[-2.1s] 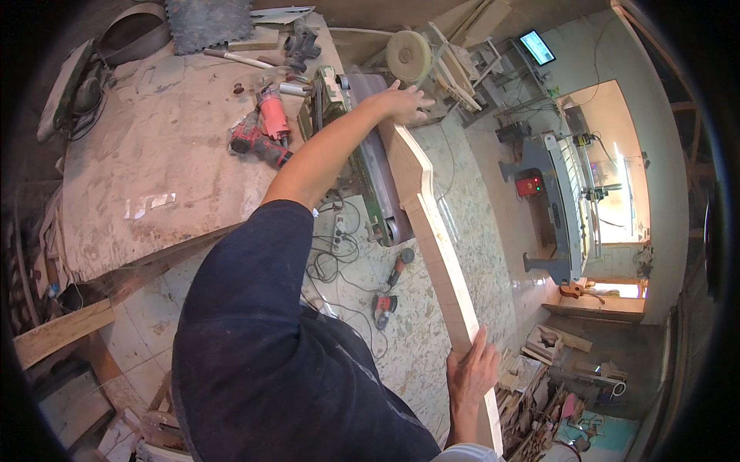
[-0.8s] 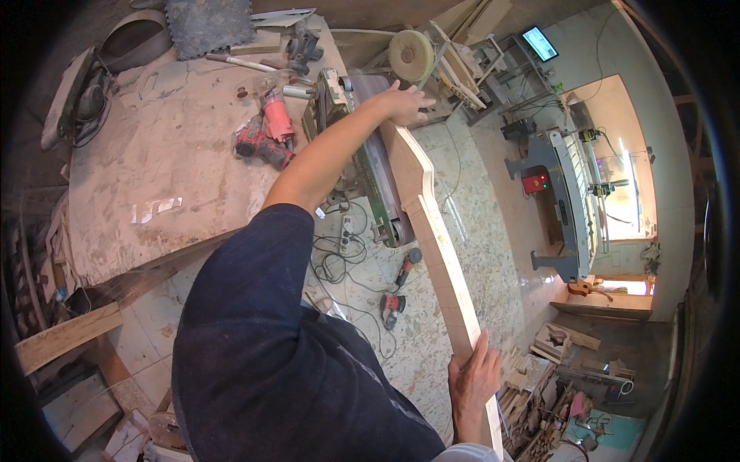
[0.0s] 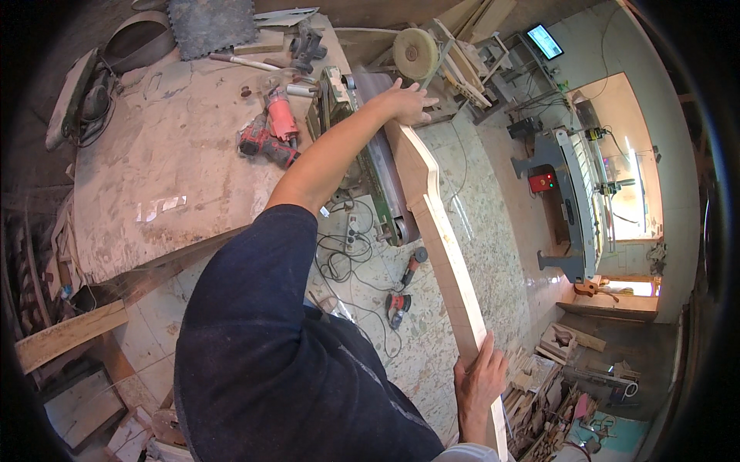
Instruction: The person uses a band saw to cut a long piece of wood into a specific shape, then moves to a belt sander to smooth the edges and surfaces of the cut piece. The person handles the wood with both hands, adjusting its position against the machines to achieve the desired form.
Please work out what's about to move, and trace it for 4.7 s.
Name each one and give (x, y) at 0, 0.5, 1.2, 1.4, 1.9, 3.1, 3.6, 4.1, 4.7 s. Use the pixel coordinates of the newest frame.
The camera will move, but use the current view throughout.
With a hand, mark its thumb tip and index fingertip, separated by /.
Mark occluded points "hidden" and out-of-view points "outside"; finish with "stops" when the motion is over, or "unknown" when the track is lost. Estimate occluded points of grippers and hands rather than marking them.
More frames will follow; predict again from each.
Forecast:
right hand: (465, 366)/(493, 333) (467, 367)/(495, 335) (472, 365)/(498, 334) (472, 365)/(497, 335) (471, 366)/(499, 336) (476, 363)/(500, 336) (466, 371)/(493, 344) (466, 370)/(495, 343) (480, 361)/(505, 334)

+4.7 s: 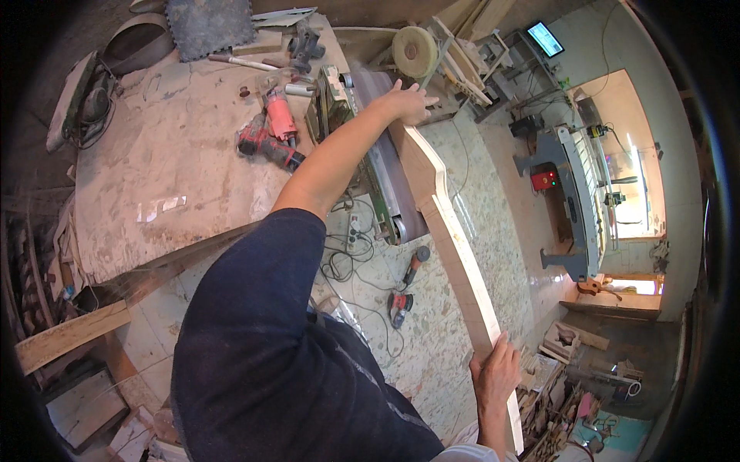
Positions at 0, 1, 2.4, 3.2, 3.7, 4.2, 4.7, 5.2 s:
wooden guitar neck: (465, 275) (457, 266) (451, 266) (454, 271) (458, 273) (459, 275) (464, 270) (465, 266)
left hand: (426, 116)/(435, 100) (418, 107)/(429, 90) (415, 106)/(424, 86) unknown

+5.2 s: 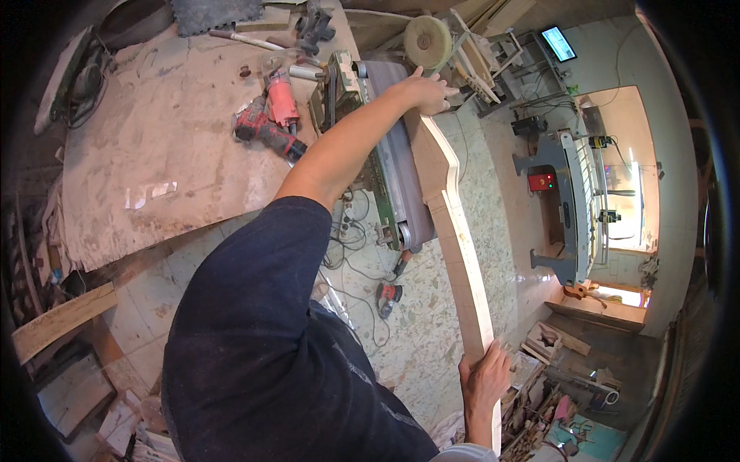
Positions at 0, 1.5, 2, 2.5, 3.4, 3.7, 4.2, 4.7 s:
wooden guitar neck: (465, 273) (444, 273) (449, 278) (446, 271) (446, 272) (446, 270) (448, 269) (455, 278)
left hand: (446, 107)/(456, 91) (459, 87)/(453, 96) (459, 110)/(451, 98) (464, 100)/(459, 98) (462, 99)/(457, 95) (461, 97)/(455, 92) (463, 98)/(456, 92) (470, 106)/(466, 103)
right hand: (470, 362)/(498, 339) (441, 378)/(474, 349) (450, 374)/(484, 343) (443, 376)/(480, 344) (446, 374)/(483, 342) (448, 371)/(484, 339) (452, 371)/(486, 339) (453, 376)/(488, 344)

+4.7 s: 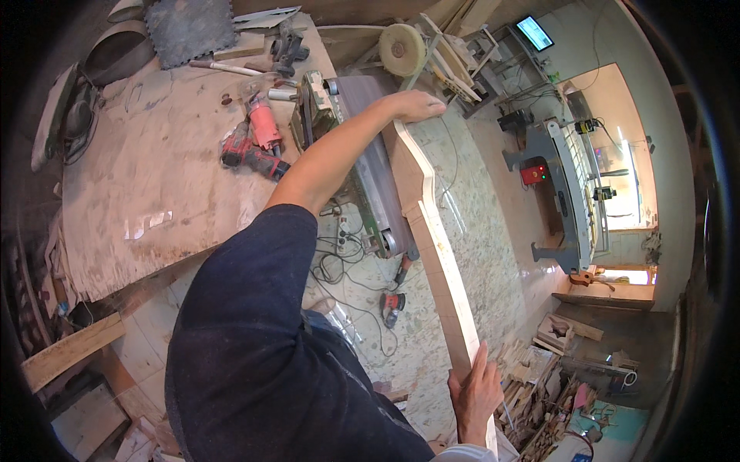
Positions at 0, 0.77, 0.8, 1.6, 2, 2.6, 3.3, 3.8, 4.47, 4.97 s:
wooden guitar neck: (446, 281) (447, 281) (456, 280) (459, 278) (472, 273) (505, 259) (530, 219) (537, 199) (540, 176) (536, 223)
left hand: (445, 109)/(442, 107) (445, 111)/(441, 107) (445, 112)/(441, 107) (437, 108)/(435, 99) (435, 106)/(433, 95) (435, 108)/(433, 94) (428, 103)/(426, 85) (423, 101)/(423, 81) (425, 106)/(422, 85) (435, 115)/(434, 91)
right hand: (456, 379)/(487, 343) (459, 379)/(489, 343) (459, 379)/(489, 344) (479, 379)/(504, 341) (505, 384)/(530, 338) (565, 398)/(595, 322) (639, 369)/(655, 275) (660, 337)/(680, 243) unknown

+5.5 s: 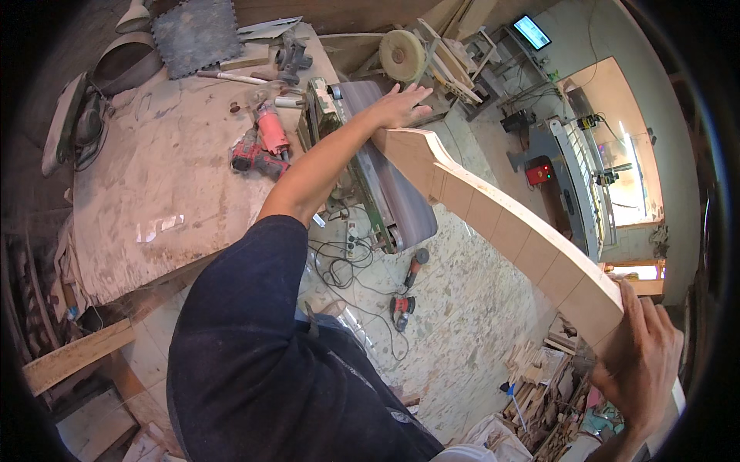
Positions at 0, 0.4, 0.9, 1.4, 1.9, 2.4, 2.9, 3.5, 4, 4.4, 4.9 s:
wooden guitar neck: (516, 234) (537, 187) (541, 167) (515, 247) (488, 264) (448, 280) (438, 256) (504, 314) (570, 295) (602, 193) (564, 110)
right hand: (615, 374)/(634, 284) (656, 333)/(669, 224) unknown

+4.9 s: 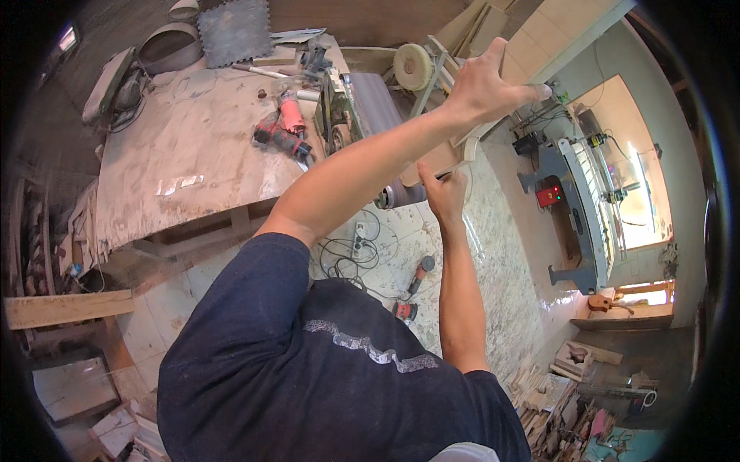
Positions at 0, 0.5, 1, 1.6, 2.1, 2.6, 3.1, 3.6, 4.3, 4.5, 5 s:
wooden guitar neck: (520, 64) (517, 57) (507, 49) (491, 41) (477, 37) (469, 37) (461, 37) (447, 38) (430, 41) (424, 43) (419, 45)
left hand: (546, 102)/(506, 55) (542, 91)/(497, 46) (535, 80)/(489, 39) (522, 65)/(470, 27) (510, 52)/(461, 23) (502, 47)/(453, 24) (491, 38)/(450, 27) (479, 35)/(440, 29) (455, 31)/(422, 30) (450, 31)/(415, 33) (445, 29)/(413, 35)

